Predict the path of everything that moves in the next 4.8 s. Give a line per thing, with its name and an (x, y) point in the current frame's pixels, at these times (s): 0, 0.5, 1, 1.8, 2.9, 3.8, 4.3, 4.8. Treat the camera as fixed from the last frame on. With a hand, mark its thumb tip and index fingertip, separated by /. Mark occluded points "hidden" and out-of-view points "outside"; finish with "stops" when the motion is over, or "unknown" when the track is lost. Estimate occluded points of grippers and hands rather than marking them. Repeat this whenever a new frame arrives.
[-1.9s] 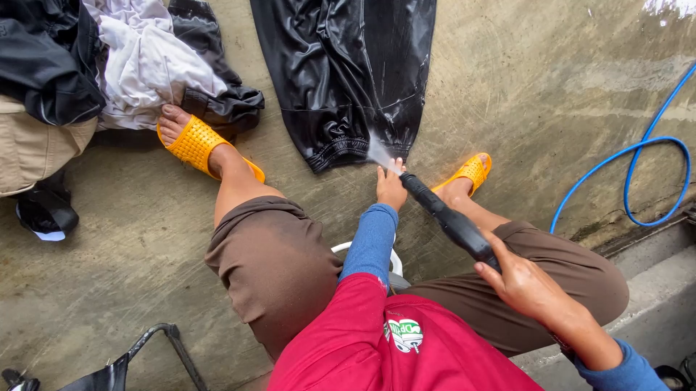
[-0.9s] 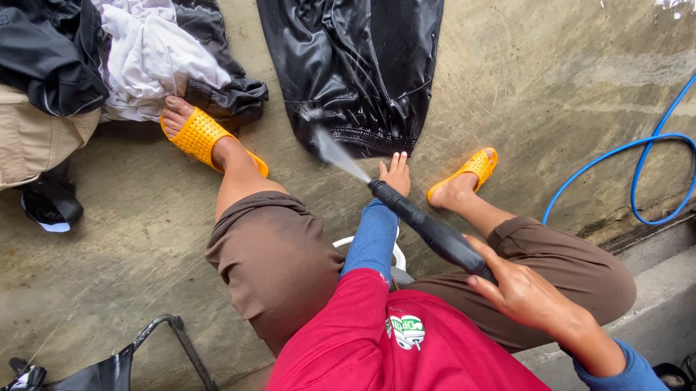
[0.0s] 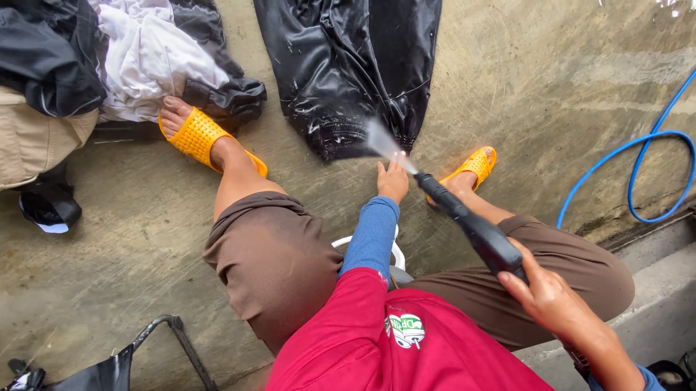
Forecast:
black pressure washer spray gun: (481, 234) (515, 235) (542, 228) (535, 238) (471, 231) (479, 246) (463, 244) (440, 247)
wet black pants: (352, 67) (350, 67) (348, 69) (352, 73) (355, 79) (360, 83) (366, 90) (368, 93)
left hand: (403, 176)/(403, 162) (397, 157)/(404, 143) (410, 183)/(405, 152) (384, 170)/(390, 146) (385, 182)/(389, 154) (397, 191)/(392, 158) (393, 189)/(387, 176) (380, 204)/(375, 175)
right hand: (504, 278)/(506, 240) (532, 278)/(522, 289) (548, 266)/(529, 280) (537, 276)/(518, 288) (483, 262)/(476, 266) (497, 289)/(484, 300) (482, 285)/(469, 302) (457, 278)/(456, 284)

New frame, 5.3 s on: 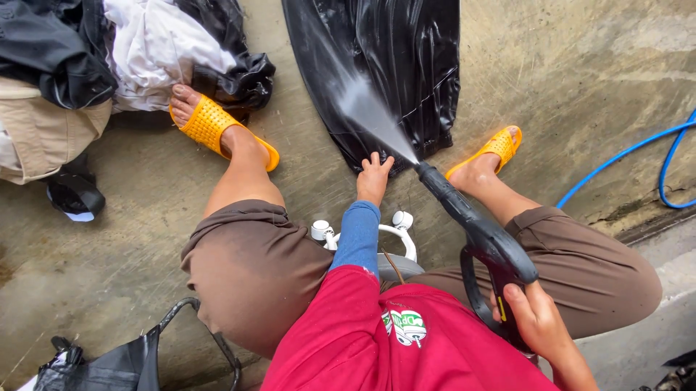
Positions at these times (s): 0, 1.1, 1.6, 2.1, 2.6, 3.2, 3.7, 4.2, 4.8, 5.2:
black pressure washer spray gun: (492, 243) (536, 200) (551, 198) (607, 171) (527, 191) (510, 213) (513, 223) (504, 222) (486, 218) (450, 209)
wet black pants: (381, 76) (372, 74) (372, 62) (371, 64) (374, 60) (376, 64) (375, 67) (376, 64) stops
left hand: (376, 172)/(389, 158) (419, 193)/(423, 163) (435, 167)/(445, 135) (442, 195)/(446, 163) (424, 167)/(434, 145) (429, 178)/(433, 148) (405, 175)/(416, 146) (413, 183)/(418, 146) (417, 184)/(408, 161) (410, 163)/(420, 145)
right hand: (510, 284)/(498, 301) (544, 233)/(526, 241) (560, 230)/(544, 243) (618, 212)/(563, 231) (542, 222)/(520, 240) (525, 243)/(509, 256) (528, 257)/(512, 272) (521, 259)/(500, 271) (502, 253)/(481, 277) (468, 238)/(466, 254)

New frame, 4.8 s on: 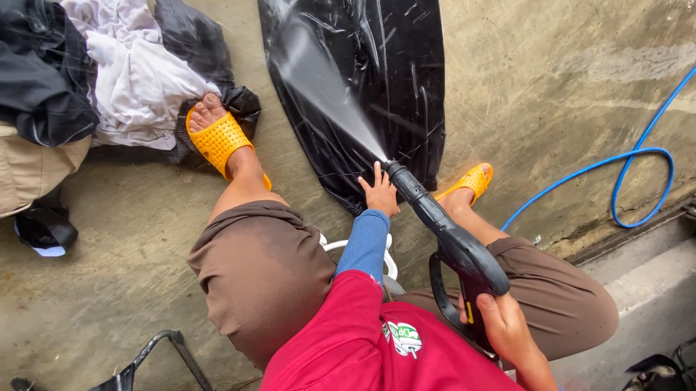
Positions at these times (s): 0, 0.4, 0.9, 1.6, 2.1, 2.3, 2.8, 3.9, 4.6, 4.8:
black pressure washer spray gun: (465, 254) (432, 242) (466, 241) (489, 260) (502, 248) (499, 233) (530, 236) (508, 201) (500, 216) (506, 243)
wet black pants: (361, 98) (364, 98) (361, 102) (363, 106) stops
left hand: (399, 212)/(390, 189) (392, 191)/(401, 174) (382, 192)/(394, 180) (390, 214)/(399, 213) (399, 209)/(405, 185) (401, 219)/(404, 193) (402, 232)/(404, 198) stops
right hand: (481, 289)/(463, 310) (449, 271)/(447, 286) (479, 271)/(468, 285) (503, 293)/(485, 308) (515, 281)/(499, 290) (510, 261)/(498, 272) (540, 267)/(527, 275) (514, 231)/(492, 241) (511, 251)/(482, 266) (516, 276)/(489, 292)

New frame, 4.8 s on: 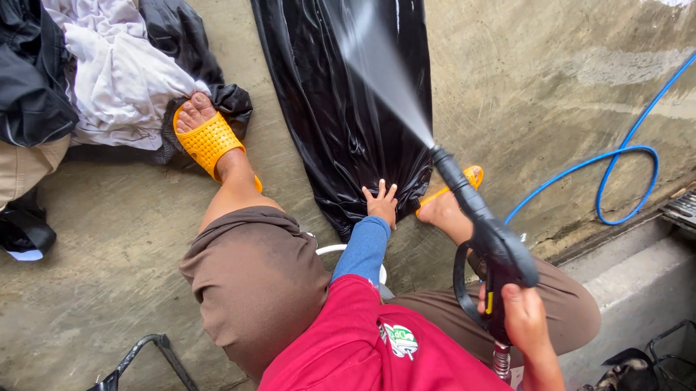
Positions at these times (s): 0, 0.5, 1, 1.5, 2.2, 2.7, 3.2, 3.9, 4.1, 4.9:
black pressure washer spray gun: (498, 248) (484, 246) (439, 238) (460, 268) (470, 262) (496, 253) (527, 241) (531, 188) (546, 192) (507, 240)
wet black pants: (352, 109) (355, 110) (360, 109) (363, 111) (361, 117) (359, 123) (359, 128) (358, 125) (356, 128) (351, 119)
left hand: (394, 232)/(395, 200) (397, 210)/(402, 189) (378, 208)/(378, 175) (403, 230)/(395, 196) (401, 229)/(396, 197) (399, 226)/(396, 199) (396, 201)/(396, 203) (399, 227)/(398, 201) (400, 234)/(396, 207) (398, 215)/(396, 188)
right hand: (509, 282)/(481, 296) (495, 284)/(469, 292) (454, 268)/(444, 286) (476, 302)/(469, 319) (486, 295)/(469, 314) (510, 288)/(481, 303) (538, 273)/(501, 293) (542, 215)/(516, 233) (555, 226)/(522, 242) (518, 272)/(493, 289)

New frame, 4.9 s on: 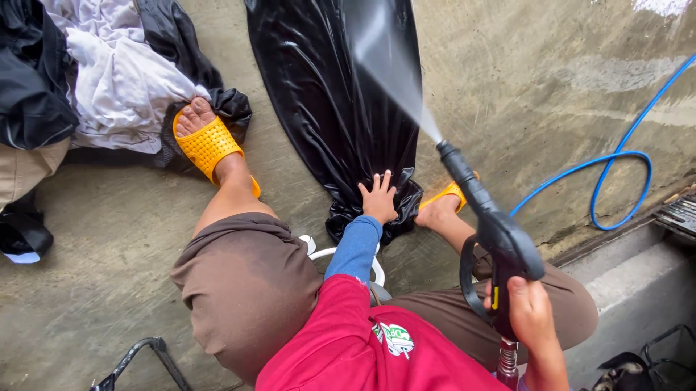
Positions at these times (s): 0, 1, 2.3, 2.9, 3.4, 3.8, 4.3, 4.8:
black pressure washer spray gun: (503, 241) (453, 231) (433, 258) (467, 219) (445, 236) (511, 257) (521, 212) (489, 227)
wet black pants: (350, 119) (347, 139) (353, 140) (355, 145) (355, 152) (355, 143) stops
left hand: (396, 216)/(394, 189) (402, 219)/(396, 200) (403, 208)/(390, 195) (401, 208)/(389, 200) (398, 206)/(391, 200) (392, 185)/(393, 186) (399, 201)/(401, 192) (393, 198)/(391, 195)
right hand: (514, 273)/(489, 290) (474, 264)/(453, 282) (460, 288)/(449, 301) (479, 245)/(469, 240) (465, 264)/(461, 276) (532, 296)/(496, 306) (531, 243)/(506, 255) (506, 256)/(488, 275)

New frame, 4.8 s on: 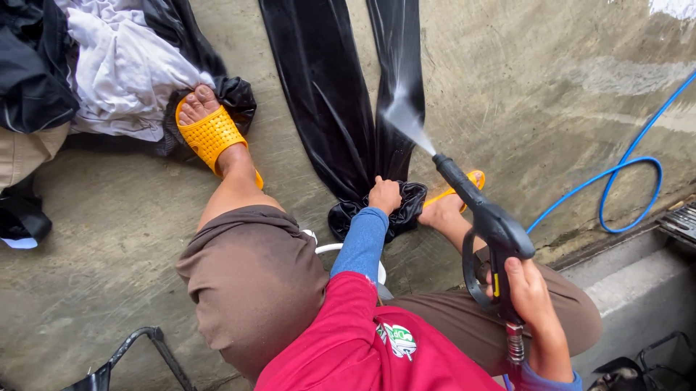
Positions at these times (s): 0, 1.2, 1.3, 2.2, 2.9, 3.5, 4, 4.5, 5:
black pressure washer spray gun: (497, 227) (504, 173) (516, 163) (470, 157) (543, 259) stops
wet black pants: (359, 141) (354, 144) (356, 142) (359, 143) (368, 150) (362, 182) (573, 29) outside outside
left hand: (396, 195)/(394, 192) (399, 203)/(387, 201) (397, 203)/(386, 200) (400, 204)/(389, 200) (288, 26)/outside (340, 176)/(334, 172) outside outside (312, 136)/(312, 132)
right hand: (511, 256)/(492, 275) (508, 203)/(500, 204) (522, 194)/(509, 197) (492, 188)/(482, 190) (459, 79)/(450, 38) (371, 173)/(376, 175) outside outside (428, 114)/(431, 111)

